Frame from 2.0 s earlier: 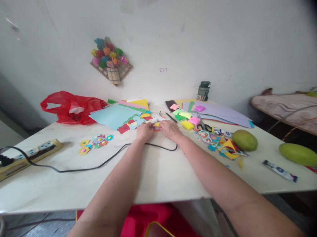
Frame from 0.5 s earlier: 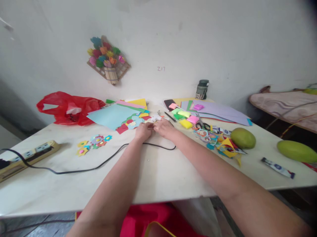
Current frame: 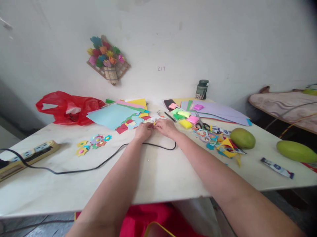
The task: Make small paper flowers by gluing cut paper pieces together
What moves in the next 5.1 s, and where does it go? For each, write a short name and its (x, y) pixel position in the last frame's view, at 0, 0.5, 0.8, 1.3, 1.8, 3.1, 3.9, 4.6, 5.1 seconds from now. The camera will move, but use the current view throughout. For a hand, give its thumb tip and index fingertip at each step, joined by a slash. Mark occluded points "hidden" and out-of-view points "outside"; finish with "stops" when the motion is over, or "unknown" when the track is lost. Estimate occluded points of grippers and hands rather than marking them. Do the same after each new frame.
orange clay packet: (155, 127) (156, 127) (155, 123) (163, 122) (166, 115) (163, 115) (161, 111) (159, 112) hidden
light green clay packet: (184, 114) (184, 114) (184, 114) (184, 114) (177, 111) hidden (167, 111) (165, 113) (161, 111)
left hand: (149, 130)/(153, 125) (155, 118)/(158, 127) (157, 120)/(157, 124) (167, 121)/(166, 124) (167, 113)/(166, 117) (163, 113)/(164, 117) (160, 112)/(160, 115) (159, 112)/(159, 114) unknown
right hand: (156, 126)/(155, 127) (158, 123)/(156, 125) (159, 122)/(157, 121) (164, 118)/(165, 123) (181, 110)/(178, 110) unknown

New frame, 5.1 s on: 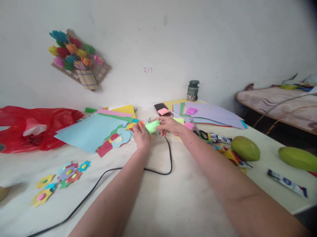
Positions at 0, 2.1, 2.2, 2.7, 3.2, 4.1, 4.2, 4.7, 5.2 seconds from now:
light green clay packet: (152, 126) (193, 109) (202, 107) (186, 114) stops
pale pink clay packet: (163, 111) (163, 111) (163, 111) (163, 111) (162, 111) (153, 117) (153, 118) (178, 108) (180, 113)
right hand: (154, 129)/(151, 122) (194, 110)/(197, 107) (201, 110)/(206, 107) (189, 114)/(190, 112) (161, 113)/(164, 110) (155, 115)/(150, 114) (155, 116)/(150, 115) (179, 105)/(179, 108) (185, 108)/(188, 107)

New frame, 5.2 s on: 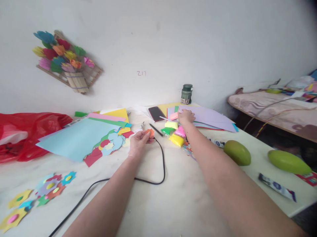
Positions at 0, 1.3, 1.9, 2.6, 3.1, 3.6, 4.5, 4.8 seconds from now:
orange clay packet: (151, 133) (151, 139) (150, 144) (146, 174) stops
dark green clay packet: (168, 131) (165, 132) (161, 125) (151, 147) (153, 151) (153, 153) (156, 156) (155, 153)
left hand: (152, 132)/(150, 133) (150, 134)/(148, 131) (150, 136)/(150, 134) (145, 140)/(146, 143) (149, 144)/(149, 145) (151, 145)/(150, 146) unknown
right hand: (179, 112)/(181, 110) (168, 133)/(167, 130) (163, 127)/(160, 121) (157, 139)/(152, 134) (153, 144)/(152, 141) (150, 143)/(152, 140) (154, 144)/(154, 142) (155, 139)/(157, 140)

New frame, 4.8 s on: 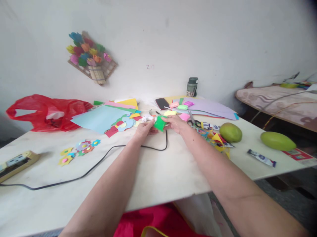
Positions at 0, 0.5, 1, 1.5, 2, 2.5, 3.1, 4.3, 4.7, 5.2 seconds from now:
left hand: (156, 119)/(157, 127) (156, 120)/(155, 128) (156, 119)/(155, 128) (158, 122)/(155, 129) (157, 121)/(156, 127) (158, 123)/(158, 126) (157, 122)/(157, 125) (157, 123)/(156, 126) stops

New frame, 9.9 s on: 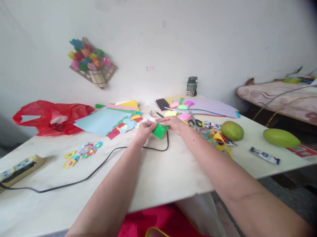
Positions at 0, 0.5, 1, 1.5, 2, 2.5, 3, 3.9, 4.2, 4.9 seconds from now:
right hand: (160, 125)/(158, 121) (159, 123)/(158, 120) (161, 124)/(161, 121) (160, 123)/(160, 122) (159, 123)/(160, 122) (159, 123)/(159, 122) (160, 125)/(158, 123) (160, 122)/(160, 119) (163, 118)/(162, 117) (160, 125)/(159, 122)

